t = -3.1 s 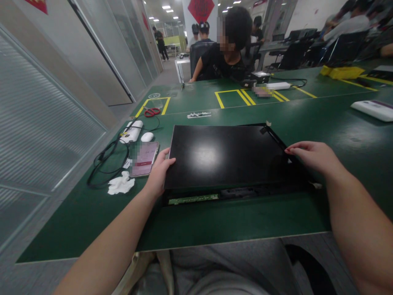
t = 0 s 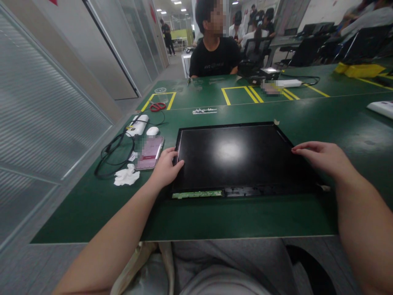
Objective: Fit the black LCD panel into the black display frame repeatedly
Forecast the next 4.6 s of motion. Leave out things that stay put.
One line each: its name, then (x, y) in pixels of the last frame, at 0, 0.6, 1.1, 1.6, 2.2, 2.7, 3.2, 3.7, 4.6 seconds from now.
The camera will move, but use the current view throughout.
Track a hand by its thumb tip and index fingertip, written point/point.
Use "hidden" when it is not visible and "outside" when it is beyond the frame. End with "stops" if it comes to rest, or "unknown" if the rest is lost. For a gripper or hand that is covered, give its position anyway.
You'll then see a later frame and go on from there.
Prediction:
left hand: (183, 162)/(181, 158) (183, 162)/(181, 157) (191, 169)/(186, 152) (197, 187)/(204, 172) (198, 187)/(205, 176) (199, 186)/(206, 177) (199, 190)/(207, 179) (194, 175)/(198, 166) (178, 164)/(180, 156)
right hand: (294, 152)/(294, 153) (294, 151)/(294, 152) (295, 150)/(295, 151) (298, 150)/(294, 149) (295, 154)/(289, 148) (299, 155)/(288, 148) stops

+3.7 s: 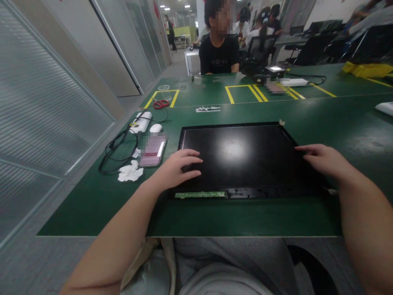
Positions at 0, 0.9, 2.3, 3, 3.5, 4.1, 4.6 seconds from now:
left hand: (198, 172)/(201, 163) (181, 162)/(183, 154) (181, 161)/(183, 154) (179, 160)/(177, 153) (177, 159)/(181, 159) (181, 153)/(183, 145) (179, 146)/(177, 140)

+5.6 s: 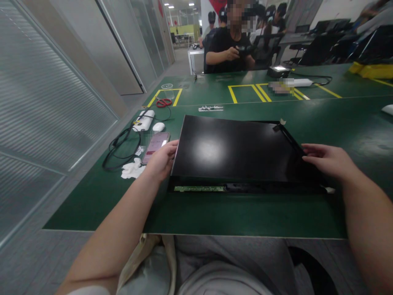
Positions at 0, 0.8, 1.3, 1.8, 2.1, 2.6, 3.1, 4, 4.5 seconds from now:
black LCD panel: (239, 149) (238, 151) (241, 146) (253, 137) (255, 140) (309, 118) (354, 123) (333, 128) (332, 128)
left hand: (181, 150)/(186, 142) (193, 155)/(185, 147) (192, 152)/(182, 140) (184, 142)/(179, 136) (177, 137)/(184, 136) (180, 140)/(183, 142) (191, 155)/(192, 151) (195, 160)/(195, 153) (195, 161)/(195, 154)
right hand: (301, 158)/(299, 148) (300, 157)/(294, 149) (299, 148)/(297, 145) (332, 138)/(321, 131) (328, 140)/(316, 137) (376, 134)/(355, 122) outside/(378, 134) (340, 149)/(346, 141) (338, 148)/(345, 140)

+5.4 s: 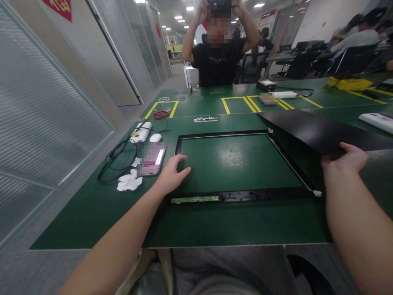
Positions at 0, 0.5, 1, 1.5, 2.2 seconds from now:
black LCD panel: (322, 132) (278, 122) (228, 151) (223, 156) (227, 157)
left hand: (189, 168)/(187, 159) (167, 146)/(174, 147) (168, 152)/(173, 142) (170, 153)/(169, 144) (175, 154)/(172, 147)
right hand: (337, 145)/(345, 144) (337, 136)/(335, 133) (294, 145)/(285, 142) (292, 147)/(290, 143) (291, 149)/(289, 146)

